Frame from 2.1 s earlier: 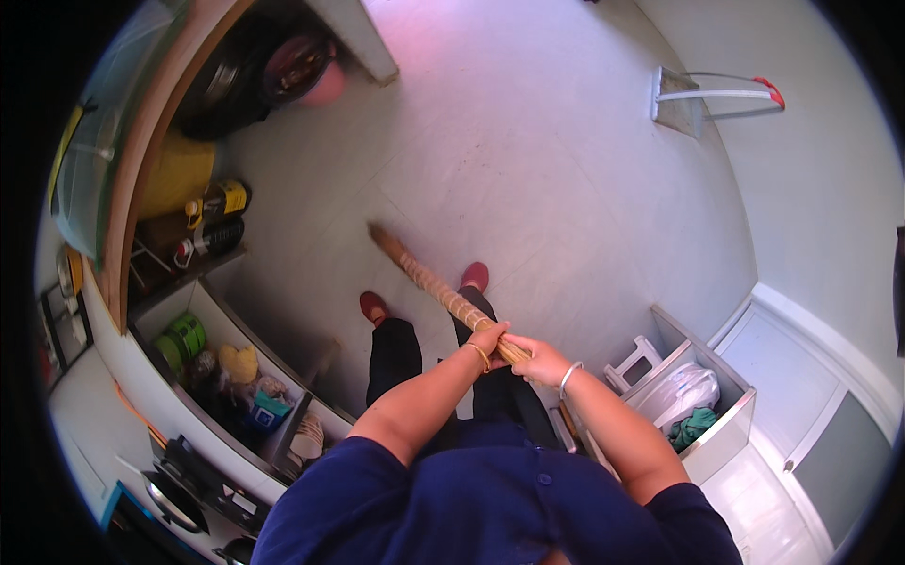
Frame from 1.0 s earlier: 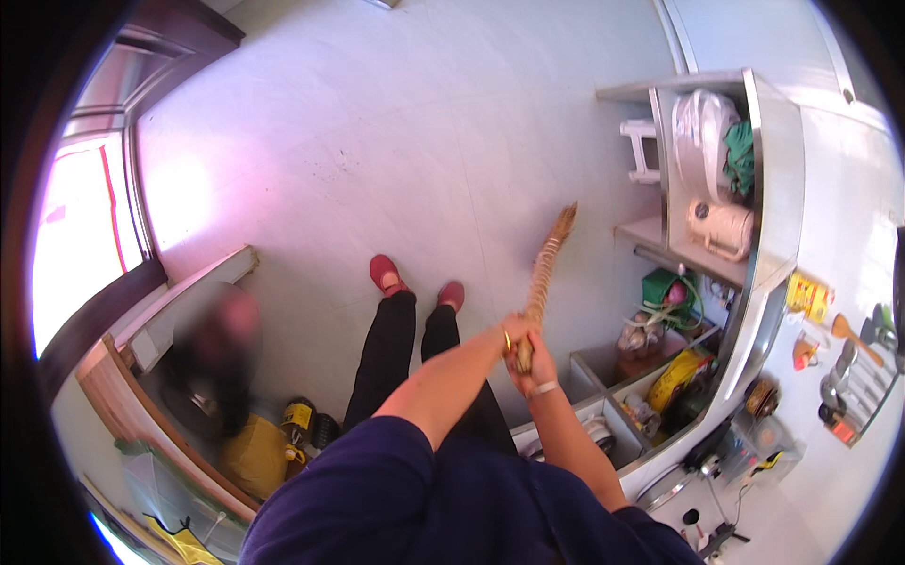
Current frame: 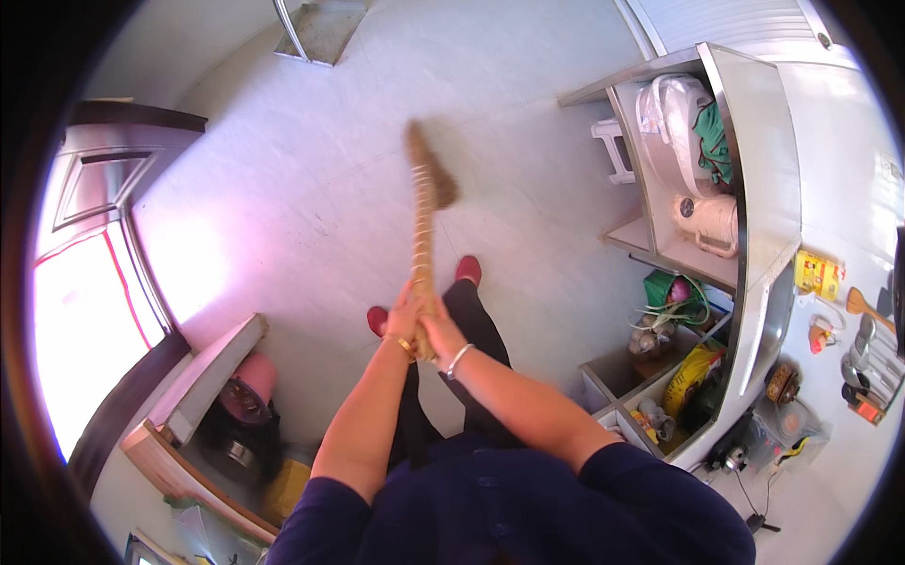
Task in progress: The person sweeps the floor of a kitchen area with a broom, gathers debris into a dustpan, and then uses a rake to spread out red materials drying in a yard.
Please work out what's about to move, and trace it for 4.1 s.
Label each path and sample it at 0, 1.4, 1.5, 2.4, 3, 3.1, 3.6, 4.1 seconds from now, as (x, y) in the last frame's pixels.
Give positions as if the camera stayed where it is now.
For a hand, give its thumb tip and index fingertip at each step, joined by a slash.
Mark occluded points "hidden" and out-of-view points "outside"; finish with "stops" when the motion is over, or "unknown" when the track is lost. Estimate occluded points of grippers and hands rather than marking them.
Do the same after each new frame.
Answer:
straw hand broom: (423, 219) (255, 107) (252, 116) (170, 186) (114, 243) (106, 240) (130, 278) (119, 303)
left hand: (422, 296)/(414, 280) (289, 141)/(292, 140) (286, 151)/(289, 150) (198, 163)/(203, 170) (123, 229)/(131, 229) (116, 232)/(122, 230) (144, 273)/(149, 268) (122, 277)/(129, 275)
right hand: (418, 311)/(419, 297) (279, 143)/(286, 136) (280, 155)/(289, 143) (187, 159)/(198, 151) (116, 233)/(124, 221) (111, 238)/(116, 232) (140, 274)/(140, 263) (114, 278)/(118, 272)

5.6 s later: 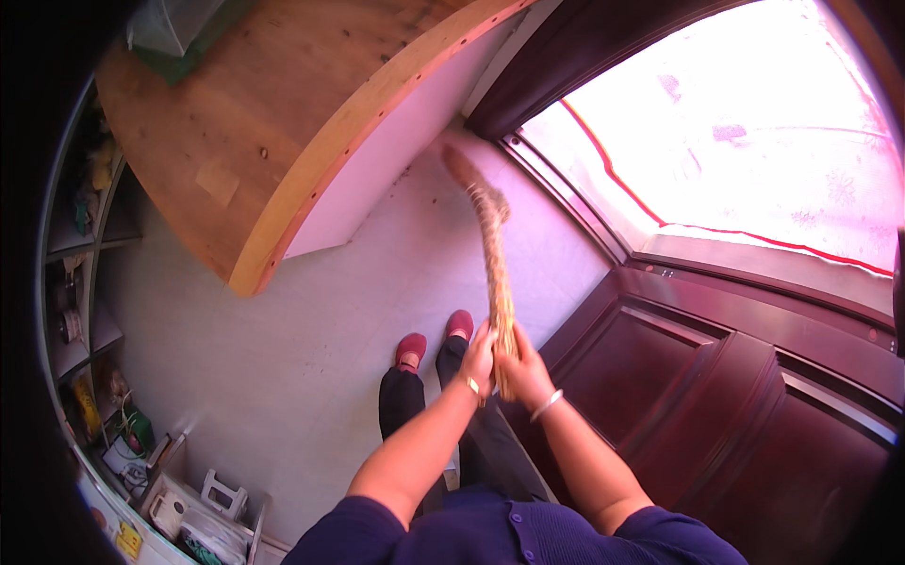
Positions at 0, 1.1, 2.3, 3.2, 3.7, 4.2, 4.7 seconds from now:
straw hand broom: (492, 247) (416, 387) (306, 376) (410, 554) outside outside outside
metal dustpan with red-topped handle: (448, 492) (448, 492) (448, 492) (448, 492) (442, 491) (399, 465) (260, 420)
left hand: (495, 323)/(500, 307) (451, 454)/(452, 448) (324, 420)/(333, 421) (419, 564)/(426, 561) (435, 564)/(444, 562) (361, 545)/(358, 537) (200, 502)/(196, 495)
right hand: (497, 345)/(510, 316) (453, 490)/(461, 460) (320, 456)/(329, 429) outside outside outside outside

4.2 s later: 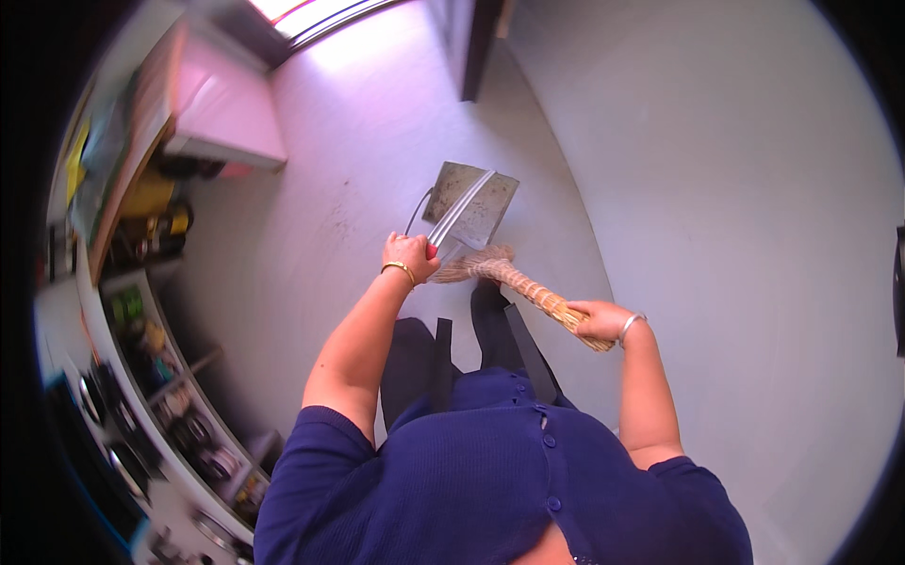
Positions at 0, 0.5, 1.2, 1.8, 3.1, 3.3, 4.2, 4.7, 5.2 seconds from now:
straw hand broom: (520, 284) (366, 258) (344, 262) (349, 305) (288, 343) (291, 337) (371, 356) (308, 418) (373, 382)
metal dustpan with red-topped handle: (464, 210) (334, 284) (312, 304) (306, 283) (310, 290) (311, 289) (306, 346) (304, 345) (300, 363)
left hand: (431, 258)/(421, 252) (258, 361)/(263, 368) (244, 336)/(251, 351) (256, 330)/(254, 335) (258, 303)/(258, 310) (249, 319)/(251, 327) (263, 388)/(262, 391) (264, 396)/(261, 394) (258, 412)/(257, 412)
right hand: (577, 329)/(567, 305) (423, 334)/(434, 293) (389, 331)/(394, 298) (333, 358)/(350, 343) (312, 397)/(322, 377) (315, 391)/(323, 365) (374, 410)/(390, 393) (346, 472)/(351, 455) (370, 423)/(380, 407)

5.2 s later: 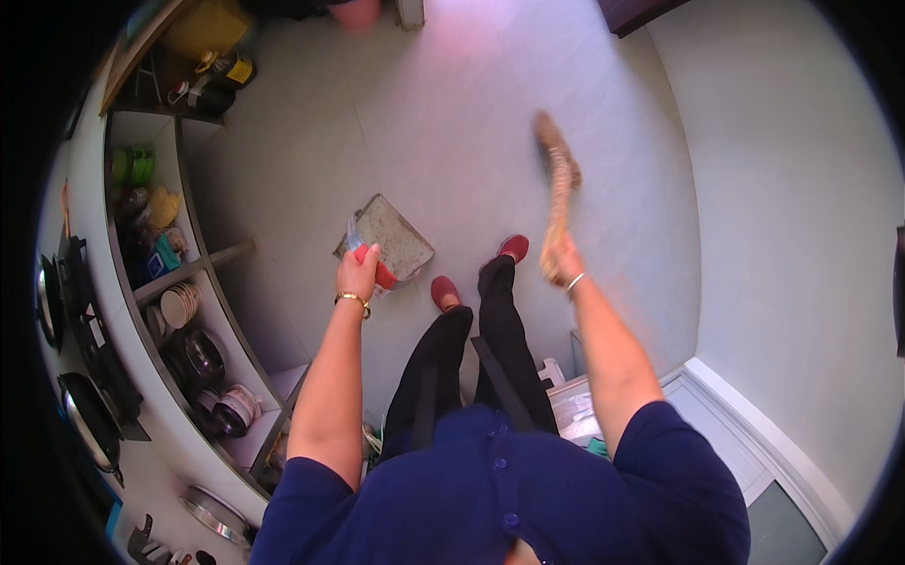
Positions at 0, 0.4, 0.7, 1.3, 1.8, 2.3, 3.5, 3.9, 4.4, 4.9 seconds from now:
straw hand broom: (560, 191) (452, 280) (582, 243) (582, 225) (534, 208) (644, 24) hidden hidden hidden hidden
metal dustpan with red-topped handle: (383, 244) (377, 253) (408, 248) (457, 206) (479, 160) (538, 11) hidden hidden hidden hidden
left hand: (376, 249)/(363, 262) (373, 248)/(363, 261) (413, 260)/(395, 269) (456, 201)/(432, 211) (468, 157)/(445, 170) outside/(494, 11) unknown
right hand: (552, 249)/(557, 232) (533, 346)/(527, 329) (580, 313)/(582, 300) (604, 312)/(602, 298) (593, 280)/(582, 271) (697, 118)/(681, 108) unknown

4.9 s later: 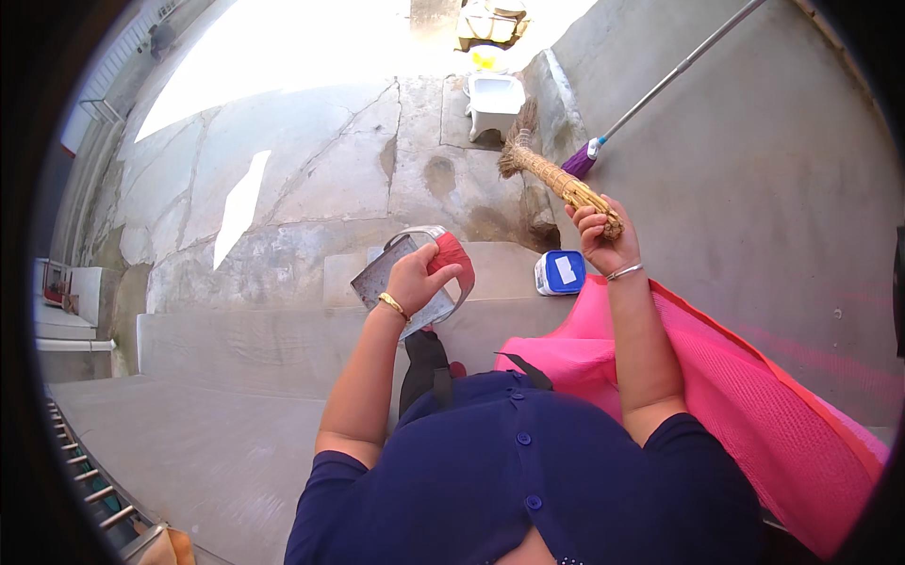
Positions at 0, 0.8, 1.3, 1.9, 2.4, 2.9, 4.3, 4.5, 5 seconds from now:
straw hand broom: (547, 174) (574, 251) (580, 221) (453, 77) (333, 33) (287, 11) outside outside outside
metal dustpan with red-topped handle: (412, 282) (504, 177) (539, 152) (406, 93) (313, 52) (277, 32) outside outside outside
pink mesh door curtain: (721, 395) (655, 446) (686, 352) hidden hidden hidden hidden hidden hidden
left hand: (459, 267)/(435, 266) (549, 243)/(545, 236) (565, 213)/(560, 208) (435, 81)/(423, 87) (310, 46)/(309, 50) (279, 26)/(278, 28) outside outside outside
right hand: (602, 198)/(571, 207) (579, 304)/(566, 302) (582, 257)/(570, 257) (471, 95)/(463, 101) (351, 30)/(346, 36) (308, 3)/(304, 10) outside outside outside

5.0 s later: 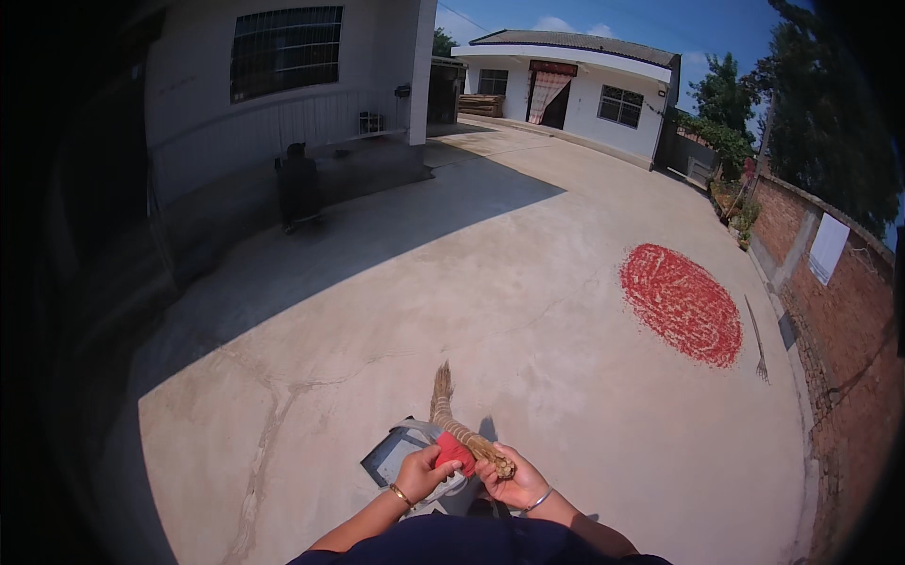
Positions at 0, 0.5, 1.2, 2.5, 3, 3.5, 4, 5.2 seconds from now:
straw hand broom: (454, 427) (467, 249) (477, 184) (461, 136) (459, 131) (448, 123) (446, 120) (430, 109)
metal dustpan with red-topped handle: (420, 459) (451, 275) (459, 187) (454, 140) (453, 132) (446, 126) (442, 122) (429, 111)
left hand: (458, 464)/(447, 463) (462, 276)/(457, 281) (468, 189)/(465, 192) (459, 141)/(457, 143) (457, 133)/(455, 134) (450, 126)/(449, 127) (445, 121)/(444, 122) (429, 112)/(428, 112)
right hand: (496, 444)/(478, 451) (487, 257)/(477, 266) (483, 188)/(480, 190) (466, 138)/(464, 140) (463, 131)/(461, 133) (455, 123)/(453, 125) (449, 120)/(447, 122) (432, 110)/(431, 111)

